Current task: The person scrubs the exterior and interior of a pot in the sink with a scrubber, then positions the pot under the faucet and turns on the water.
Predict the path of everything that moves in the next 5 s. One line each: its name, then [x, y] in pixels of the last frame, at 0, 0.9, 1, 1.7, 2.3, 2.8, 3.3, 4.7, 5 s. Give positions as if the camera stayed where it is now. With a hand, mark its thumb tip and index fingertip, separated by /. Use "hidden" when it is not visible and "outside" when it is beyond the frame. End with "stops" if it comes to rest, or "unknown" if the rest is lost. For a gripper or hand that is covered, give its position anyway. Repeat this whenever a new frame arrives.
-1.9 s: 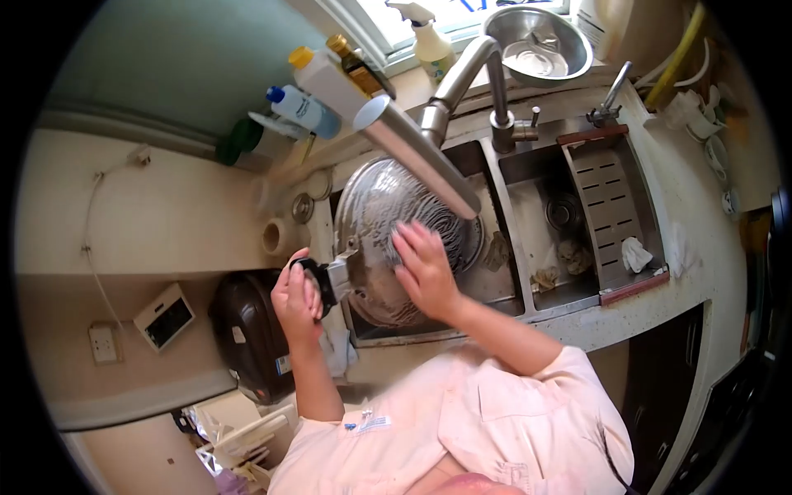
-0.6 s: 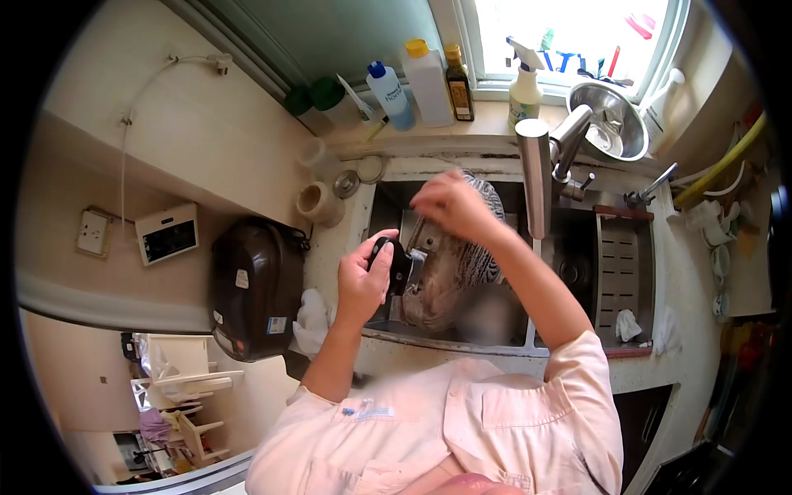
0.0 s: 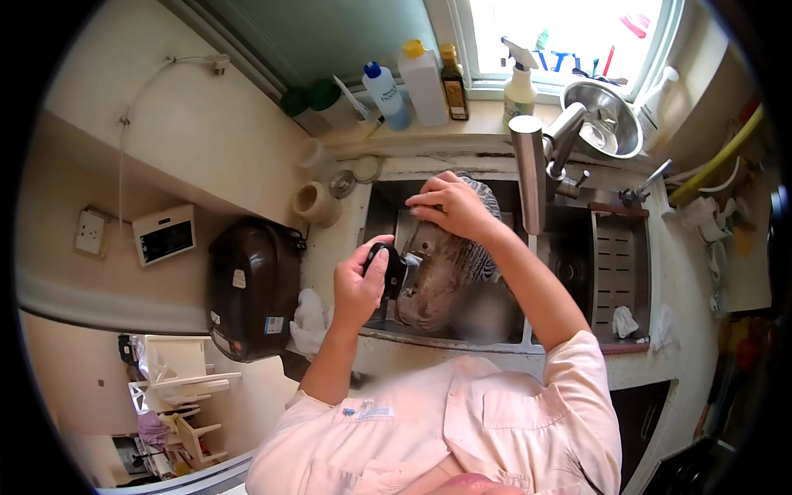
steel pot with black handle: [445, 252] [484, 268] [485, 268] [485, 268] [480, 263] [479, 261] [480, 259] [480, 257] [487, 255]
steel wool scrubber: [423, 205] [464, 208] [466, 208] [470, 208] [467, 203] [464, 200] [462, 199] [460, 198] [454, 213]
left hand: [386, 251]/[392, 240] [404, 261]/[412, 248] [406, 262]/[413, 249] [411, 262]/[417, 250] [412, 261]/[413, 245] [410, 261]/[410, 246] [409, 260]/[411, 245] [406, 259]/[403, 250] [413, 261]/[408, 252]
right hand: [418, 213]/[413, 203] [454, 207]/[457, 196] [457, 206]/[461, 195] [458, 205]/[465, 195] [456, 202]/[462, 192] [452, 201]/[457, 189] [450, 200]/[455, 187] [447, 198]/[451, 187] [465, 227]/[473, 219]

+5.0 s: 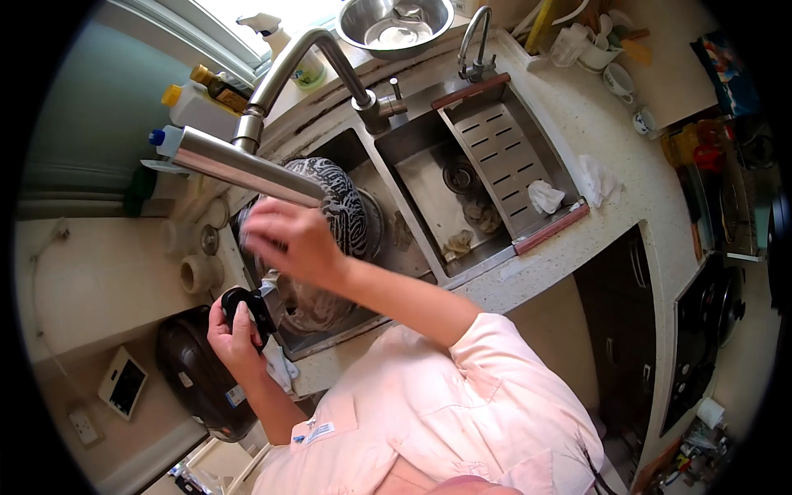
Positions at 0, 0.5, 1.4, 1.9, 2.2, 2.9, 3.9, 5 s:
steel pot with black handle: [311, 245] [301, 235] [293, 240] [302, 235] [303, 236] [290, 246] [275, 239] [279, 236]
steel wool scrubber: [257, 229] [250, 274] [242, 279] [245, 262] [248, 262] [249, 230] [257, 284] [265, 221]
left hand: [241, 304]/[236, 296] [229, 294]/[223, 289] [218, 334]/[231, 303] [245, 290]/[245, 268] [247, 288]/[250, 266] [223, 275]/[235, 254] [192, 254]/[200, 239] [192, 257]/[207, 233]
right hand: [252, 248]/[254, 235] [258, 300]/[240, 261] [235, 291]/[230, 271] [238, 273]/[232, 255] [241, 274]/[234, 255] [239, 232]/[240, 219] [258, 284]/[249, 272] [255, 213]/[255, 205]

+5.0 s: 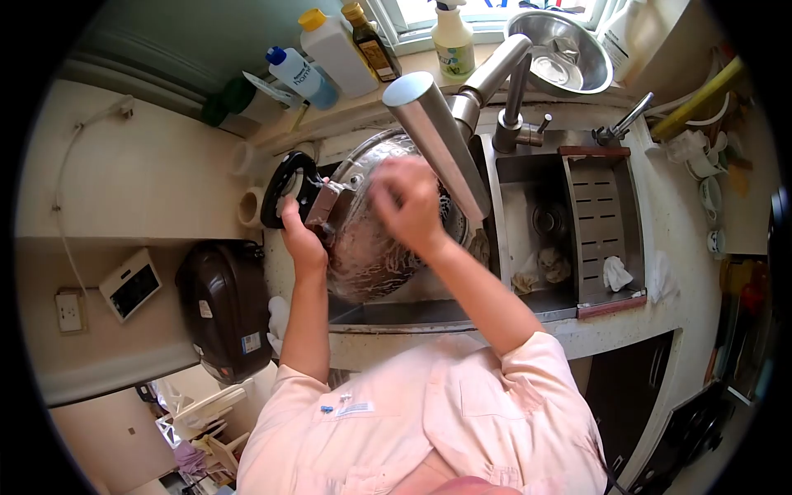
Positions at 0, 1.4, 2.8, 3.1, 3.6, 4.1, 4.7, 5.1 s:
steel wool scrubber: [389, 198] hidden hidden hidden hidden hidden [451, 209] [449, 212]
left hand: [284, 199]/[309, 180] [280, 191]/[313, 174] [265, 199]/[276, 193] [274, 198]/[290, 193] [274, 198]/[287, 194] [270, 198]/[286, 193] [273, 197]/[292, 192] [275, 196]/[293, 191]
right hand: [380, 184]/[384, 177] [314, 193]/[316, 188] [382, 168]/[386, 159] [377, 161]/[386, 152] [426, 142]/[424, 140] [406, 206]/[413, 179] [448, 210]/[454, 199] unknown

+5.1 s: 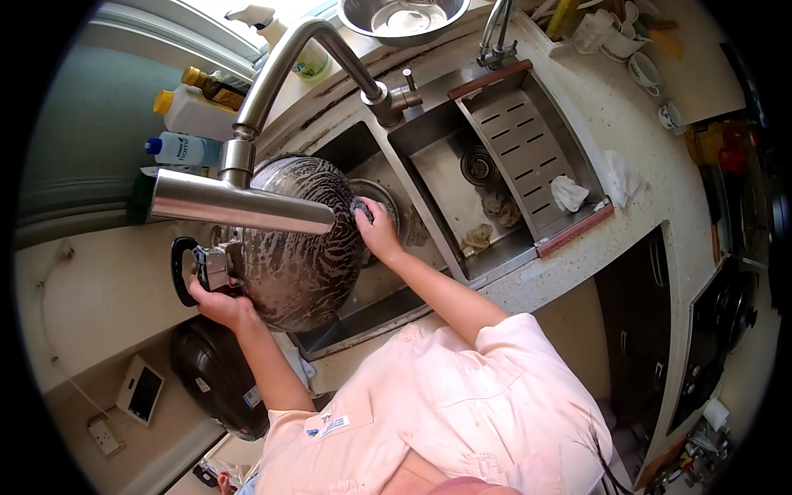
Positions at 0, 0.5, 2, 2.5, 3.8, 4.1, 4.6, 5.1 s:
steel pot with black handle: [296, 243] [291, 246] [292, 252] [301, 253] [303, 250] [301, 253] [290, 257] [281, 258]
steel wool scrubber: [359, 210] [359, 214] [364, 300] [374, 303] [384, 249] [382, 248] [337, 238] [273, 224]
left hand: [191, 276]/[204, 264] [190, 278]/[202, 266] [197, 277]/[208, 252] [205, 285]/[214, 256] [202, 278]/[213, 250] [204, 279]/[216, 250] [202, 275]/[214, 248] [206, 278]/[220, 248]

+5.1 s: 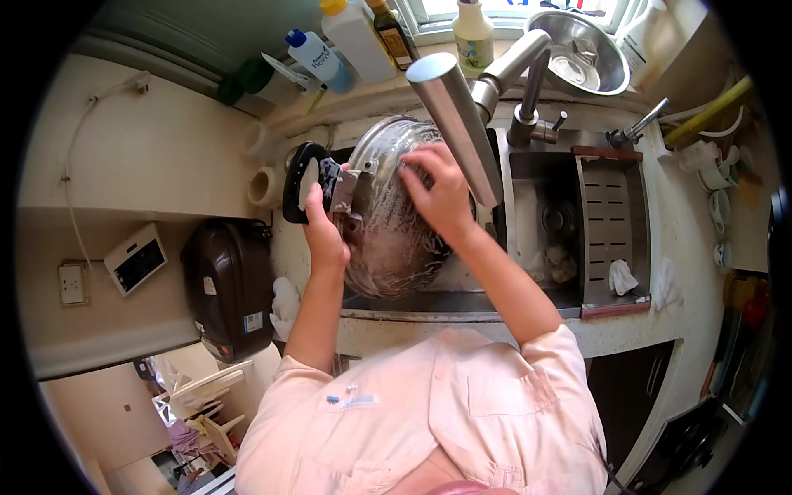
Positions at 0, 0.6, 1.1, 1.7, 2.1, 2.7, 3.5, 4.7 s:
steel pot with black handle: [401, 207] [402, 204] [405, 207] [406, 207] [411, 220] [419, 214] [404, 208] [407, 218]
steel wool scrubber: [416, 172] [413, 196] [437, 149] [449, 145] [455, 143] [454, 141] [449, 188] [394, 237]
left hand: [312, 183]/[341, 164] [321, 190]/[341, 169] [316, 198]/[335, 176] [312, 201]/[343, 183] [304, 210]/[334, 189] [304, 208]/[333, 185] [315, 181]/[350, 165] [349, 174]/[369, 170]
right hand: [395, 187]/[397, 175] [391, 194]/[393, 190] [402, 171]/[404, 167] [440, 139]/[444, 142] [438, 139]/[443, 140] [445, 134]/[450, 134] [435, 195]/[439, 178] [384, 271]/[379, 255]

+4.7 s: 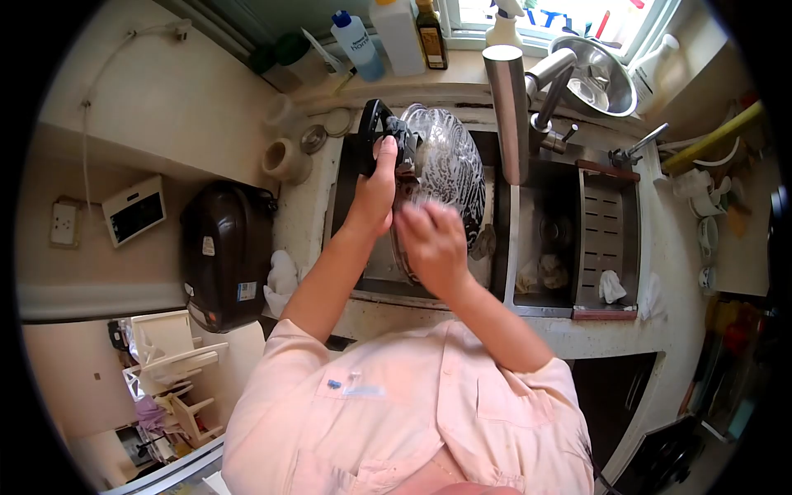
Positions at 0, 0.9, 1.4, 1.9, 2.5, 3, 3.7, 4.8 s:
steel wool scrubber: [421, 205] [422, 240] [431, 213] [453, 214] [421, 160] [418, 201] [418, 201] [448, 149]
left hand: [389, 139]/[407, 141] [391, 140]/[409, 139] [399, 143]/[413, 141] [400, 143]/[418, 139] [384, 159]/[402, 151] [365, 154]/[392, 143] [365, 157]/[390, 144] [349, 158]/[377, 146]
right hand: [406, 237]/[404, 220] [413, 254]/[410, 238] [424, 210]/[427, 197] [443, 207]/[451, 190] [416, 168]/[423, 141] [407, 223]/[410, 201] [406, 226]/[409, 202] [438, 159]/[444, 142]

